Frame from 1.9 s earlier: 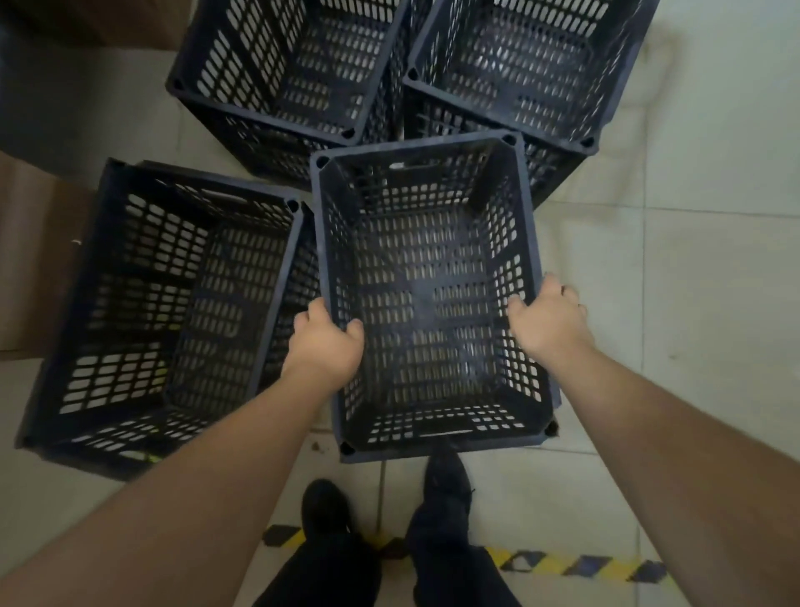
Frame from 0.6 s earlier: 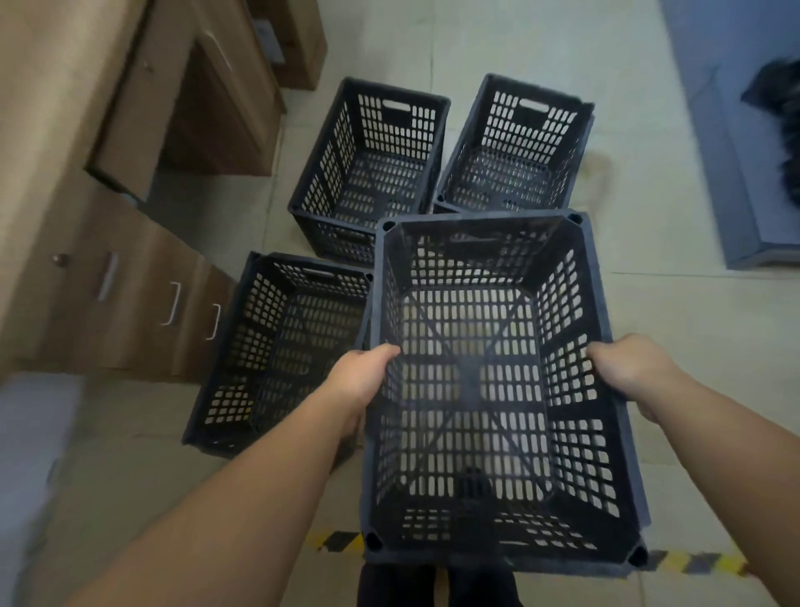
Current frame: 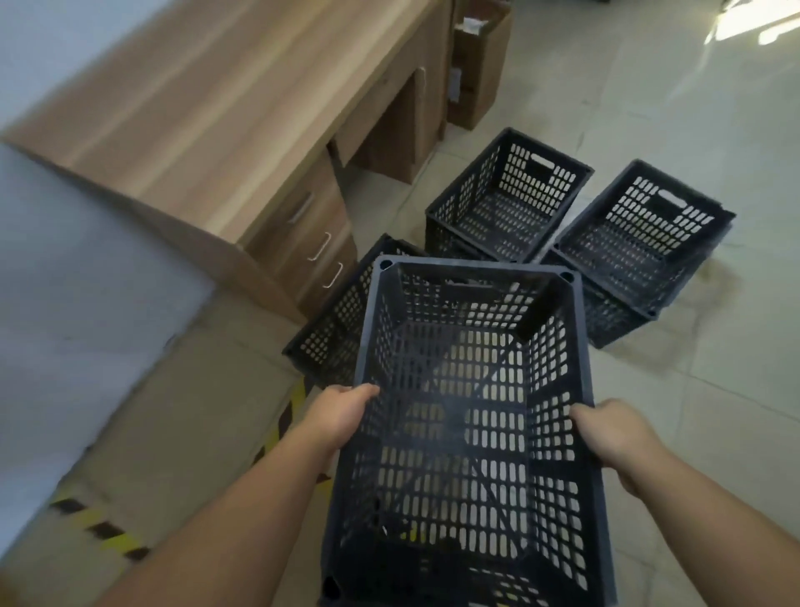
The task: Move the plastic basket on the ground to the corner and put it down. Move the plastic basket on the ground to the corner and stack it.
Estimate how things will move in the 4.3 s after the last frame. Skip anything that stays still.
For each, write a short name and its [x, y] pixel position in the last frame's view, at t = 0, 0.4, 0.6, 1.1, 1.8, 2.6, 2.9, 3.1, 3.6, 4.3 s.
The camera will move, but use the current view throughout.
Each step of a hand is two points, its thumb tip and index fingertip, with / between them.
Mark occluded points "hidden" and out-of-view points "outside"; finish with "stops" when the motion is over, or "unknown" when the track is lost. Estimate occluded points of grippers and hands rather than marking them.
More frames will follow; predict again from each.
black plastic basket: [465, 432] [329, 489] [253, 516] [127, 517] [104, 462] [129, 441] [126, 440] [126, 430] stops
left hand: [379, 383]/[370, 402] [226, 484]/[238, 502] [144, 540]/[161, 553] [18, 577]/[46, 585] [33, 522]/[43, 524] [79, 491]/[88, 500] [86, 490]/[75, 504] [89, 471]/[77, 477] [127, 431]/[122, 415] [304, 346]/[303, 328]
right hand: [571, 410]/[576, 428] [414, 428]/[427, 447] [324, 440]/[341, 453] [177, 434]/[196, 437] [140, 396]/[146, 394] [152, 387]/[151, 388] [154, 397]/[171, 377] [161, 404]/[182, 381] [227, 399]/[254, 379] [368, 359]/[389, 357]

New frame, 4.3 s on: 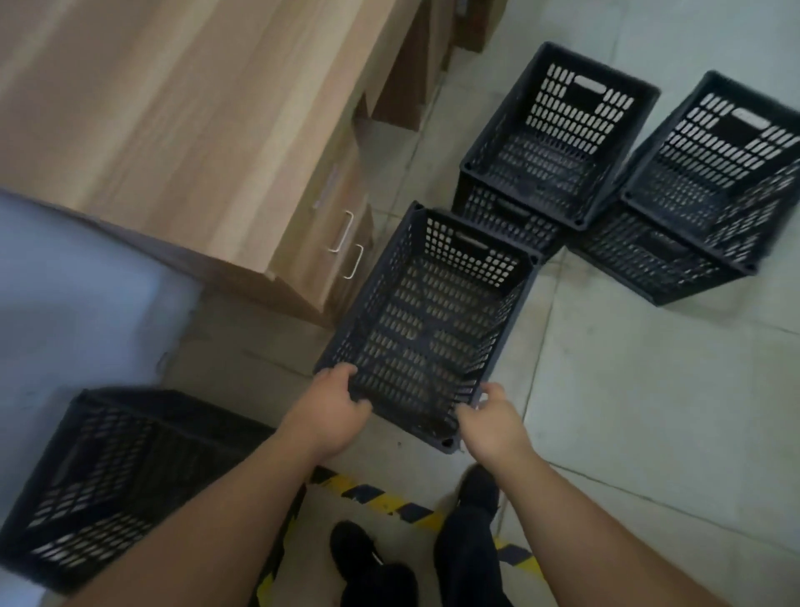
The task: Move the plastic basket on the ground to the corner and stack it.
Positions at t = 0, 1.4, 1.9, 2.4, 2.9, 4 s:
black plastic basket: [431, 323] [425, 329] [444, 338] [463, 375] [468, 457] outside
left hand: [365, 394]/[353, 362] [392, 291]/[370, 280] [394, 291]/[389, 299] [381, 333]/[375, 339] [348, 492]/[357, 506] outside
right hand: [458, 400]/[476, 386] [493, 336]/[498, 338] [528, 338]/[525, 347] [571, 343]/[571, 360] [568, 403]/[575, 418] [122, 557]/[160, 550]

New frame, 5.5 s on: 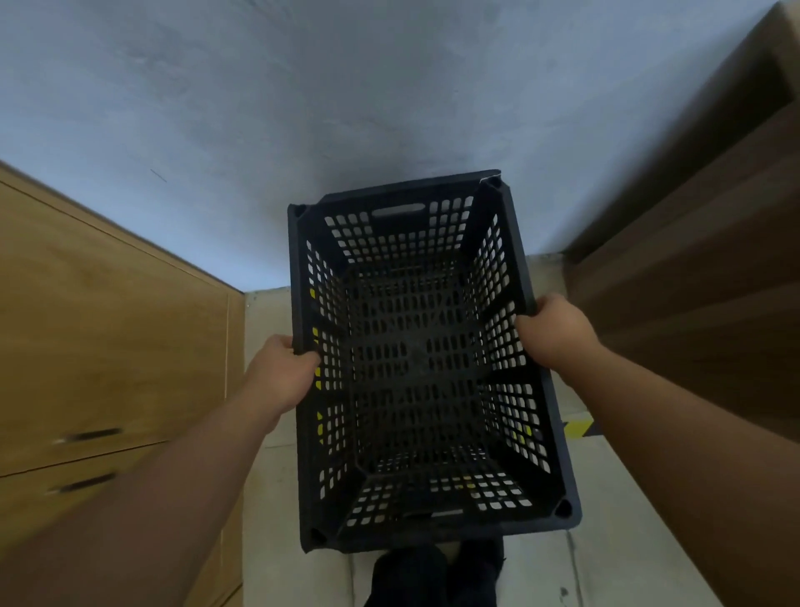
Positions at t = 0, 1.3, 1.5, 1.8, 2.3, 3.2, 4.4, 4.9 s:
black plastic basket: [422, 360] [684, 454] stops
left hand: [317, 357]/[307, 353] outside outside unknown
right hand: [522, 318]/[531, 315] outside unknown

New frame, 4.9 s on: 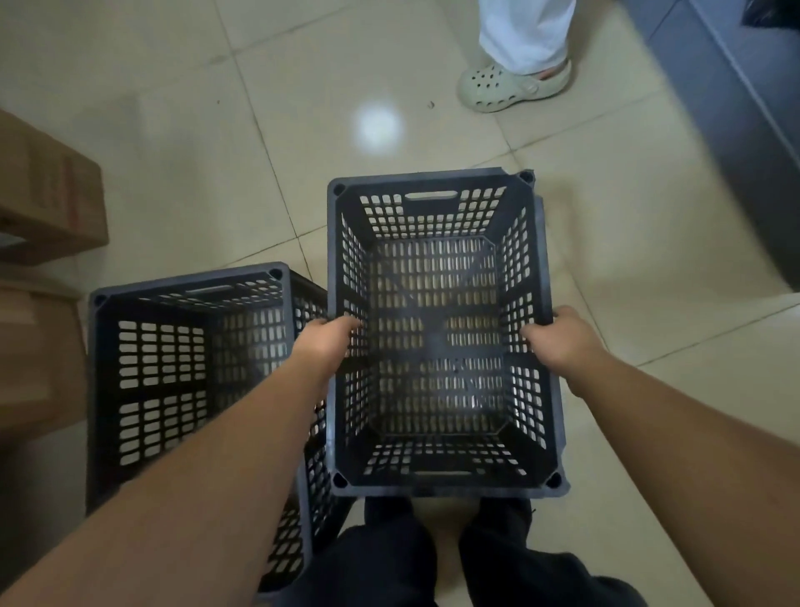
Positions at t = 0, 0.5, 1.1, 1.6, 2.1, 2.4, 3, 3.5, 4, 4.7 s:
black plastic basket: [440, 335] [467, 363] [397, 374] hidden hidden hidden hidden hidden hidden hidden
left hand: [362, 318]/[337, 325] [336, 322]/[350, 338] unknown
right hand: [525, 328]/[542, 321] [595, 319]/[604, 338] unknown

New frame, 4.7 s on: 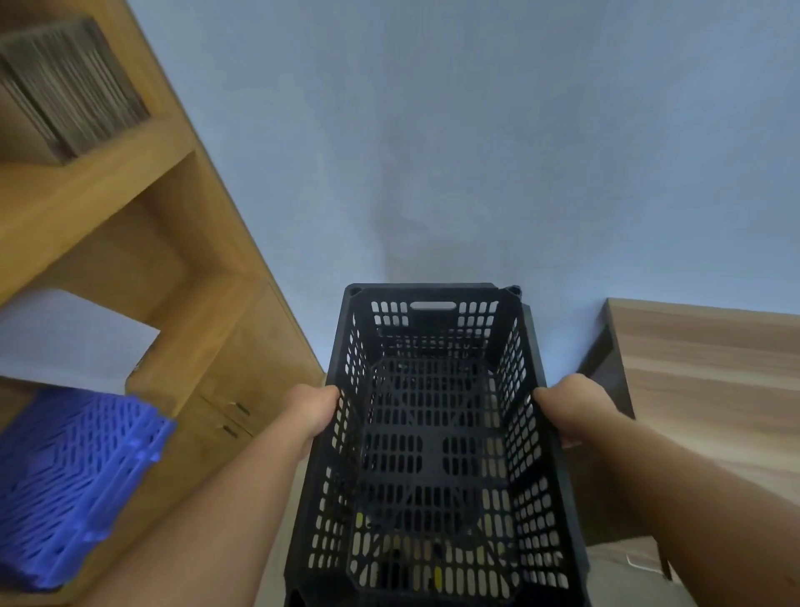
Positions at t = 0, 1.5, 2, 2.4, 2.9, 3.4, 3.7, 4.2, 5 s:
black plastic basket: [434, 438] [416, 394] [426, 378] stops
left hand: [329, 394]/[330, 409] [350, 333]/[338, 329] [398, 322]/[394, 308] [510, 353]/[508, 335] outside outside outside outside outside
right hand: [541, 392]/[549, 412] [479, 341]/[500, 340] [506, 359]/[530, 352] [623, 422]/[645, 421] outside outside outside outside outside

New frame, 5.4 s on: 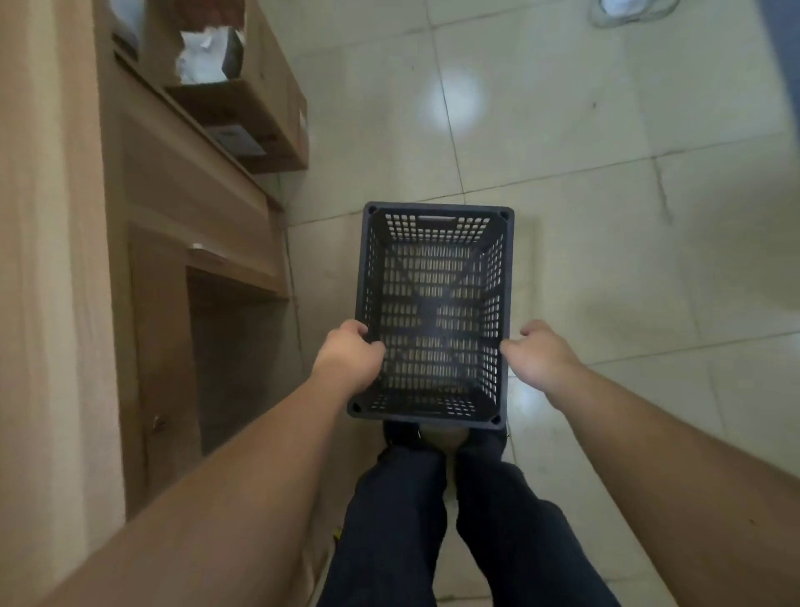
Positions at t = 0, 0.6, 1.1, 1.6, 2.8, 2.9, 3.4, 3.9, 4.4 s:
black plastic basket: [432, 313] [432, 315] [437, 316] [452, 329] outside outside outside hidden hidden
left hand: [378, 338]/[363, 327] [376, 312]/[354, 302] [371, 304]/[361, 306] [351, 311]/[335, 319] outside outside unknown
right hand: [510, 343]/[523, 334] [490, 321]/[511, 317] [505, 318]/[505, 322] [560, 296]/[563, 309] outside unknown

